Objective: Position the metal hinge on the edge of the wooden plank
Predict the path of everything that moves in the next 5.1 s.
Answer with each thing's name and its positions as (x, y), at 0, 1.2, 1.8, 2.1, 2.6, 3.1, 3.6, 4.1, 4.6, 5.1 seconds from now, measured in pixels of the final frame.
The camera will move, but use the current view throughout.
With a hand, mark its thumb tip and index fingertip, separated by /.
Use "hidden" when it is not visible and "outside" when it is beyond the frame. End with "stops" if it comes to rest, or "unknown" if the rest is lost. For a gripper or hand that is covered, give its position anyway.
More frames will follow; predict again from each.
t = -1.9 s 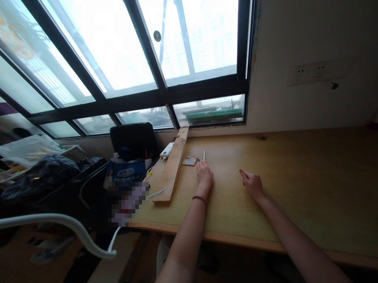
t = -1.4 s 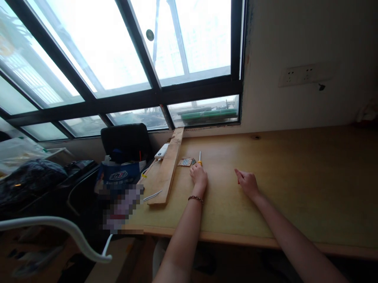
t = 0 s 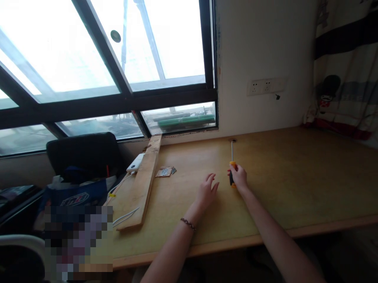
yellow and black screwdriver: (232, 169) (259, 168) (260, 169) (264, 173) stops
small metal screws: (173, 171) (173, 171) (173, 171) (173, 171) (172, 171) (172, 171) (172, 171) (172, 171) (173, 171) (197, 172)
left hand: (218, 183)/(218, 175) (214, 182)/(215, 186) (213, 181)/(214, 187) (207, 178)/(208, 183) (174, 171)/(176, 172) (174, 173)/(173, 171) (174, 173)/(173, 172) (174, 173)/(174, 173) (173, 174)/(171, 175) (195, 173)/(195, 174)
right hand: (230, 164)/(229, 167) (260, 172)/(261, 171) (260, 172)/(261, 171) (254, 164)/(258, 160) (223, 171)/(222, 167) (218, 177)/(217, 173) (218, 177)/(216, 173) (218, 177)/(216, 174) (218, 177)/(216, 174) (213, 176)/(212, 177)

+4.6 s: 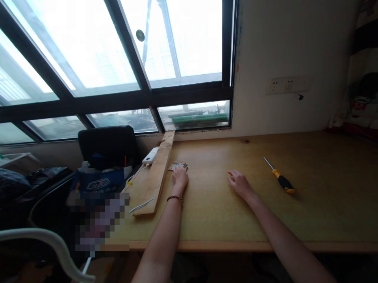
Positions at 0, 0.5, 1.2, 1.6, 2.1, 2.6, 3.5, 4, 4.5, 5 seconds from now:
small metal screws: (184, 166) (209, 169) (222, 177) (256, 167) hidden hidden hidden hidden hidden hidden
small metal screws: (187, 166) (187, 166) (187, 166) (187, 166) (187, 165) (187, 167) (190, 170) (205, 170) (214, 174) (215, 174)
left hand: (184, 169)/(183, 170) (207, 170)/(207, 171) (222, 178)/(223, 180) (198, 168)/(197, 167) (185, 169)/(184, 166) (186, 169)/(186, 168) (188, 170)/(186, 171) (203, 172)/(201, 173) (212, 176)/(211, 176) (211, 175)/(210, 176)
right hand: (229, 177)/(227, 173) (225, 176)/(223, 176) (223, 178)/(223, 177) (254, 167)/(254, 167) (258, 171)/(258, 172) (260, 172)/(260, 172) (265, 171)/(263, 171) (265, 174)/(264, 174) (267, 172)/(265, 168) (267, 170)/(266, 167)

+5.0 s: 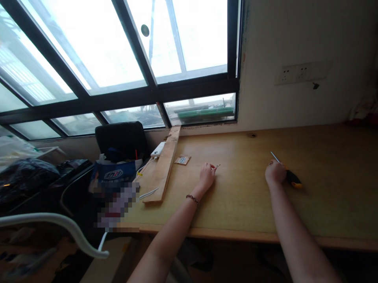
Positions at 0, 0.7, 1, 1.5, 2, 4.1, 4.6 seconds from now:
small metal screws: (218, 166) (221, 164) (227, 170) (231, 168) hidden (267, 166) (267, 166)
long wooden plank: (165, 164) (165, 164) (165, 164) (165, 164) (165, 164) (166, 161) (189, 153)
left hand: (215, 168)/(214, 169) (217, 166)/(216, 167) (224, 169)/(224, 171) (228, 171)/(228, 171) (208, 163)/(210, 163) (172, 166)/(158, 163) (191, 163)/(182, 151)
right hand: (274, 164)/(272, 162) (260, 160)/(259, 158) (227, 167)/(225, 170) (231, 162)/(229, 166) (266, 161)/(266, 164) (251, 161)/(249, 159) (234, 162)/(232, 164)

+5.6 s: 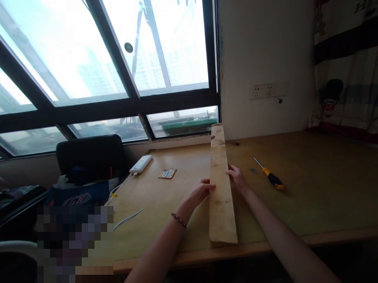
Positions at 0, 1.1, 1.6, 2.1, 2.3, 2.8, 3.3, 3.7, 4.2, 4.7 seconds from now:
metal hinge with small wooden block: (167, 174) (167, 174) (167, 174) (169, 175) (173, 174) (183, 175) (199, 171) (214, 176) (216, 172) (212, 173)
left hand: (217, 185)/(217, 181) (214, 179)/(214, 178) (203, 174)/(202, 172) (174, 176)/(166, 175) (177, 175)/(169, 175) (187, 176)/(178, 174) (204, 174)/(198, 171) (220, 182)/(214, 176) (215, 177)/(209, 172) (213, 177)/(213, 177)
right hand: (227, 171)/(223, 165) (220, 175)/(219, 175) (223, 174)/(221, 174) (223, 174)/(222, 173) (223, 173)/(222, 172) (224, 173)/(225, 171) (221, 172)/(221, 169) (218, 173)/(221, 167) (222, 173)/(223, 163) (219, 174)/(220, 167)

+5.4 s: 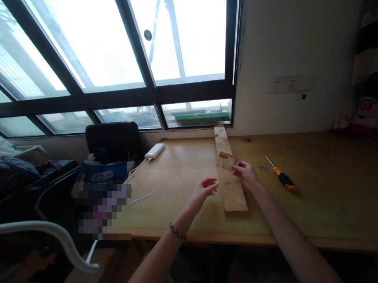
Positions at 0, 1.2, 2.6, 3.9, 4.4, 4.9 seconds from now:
metal hinge with small wooden block: (229, 162) (219, 148) (212, 151) stops
smartphone: (111, 204) (112, 197) (117, 198) stops
left hand: (218, 185)/(217, 182) (118, 201)/(107, 193) (210, 152)/(211, 154) (215, 155)/(215, 155) stops
right hand: (232, 165)/(236, 164) (220, 150)/(224, 151) (214, 153)/(217, 153) (217, 154)/(217, 152) (217, 157)/(216, 152) (218, 154)/(219, 149)

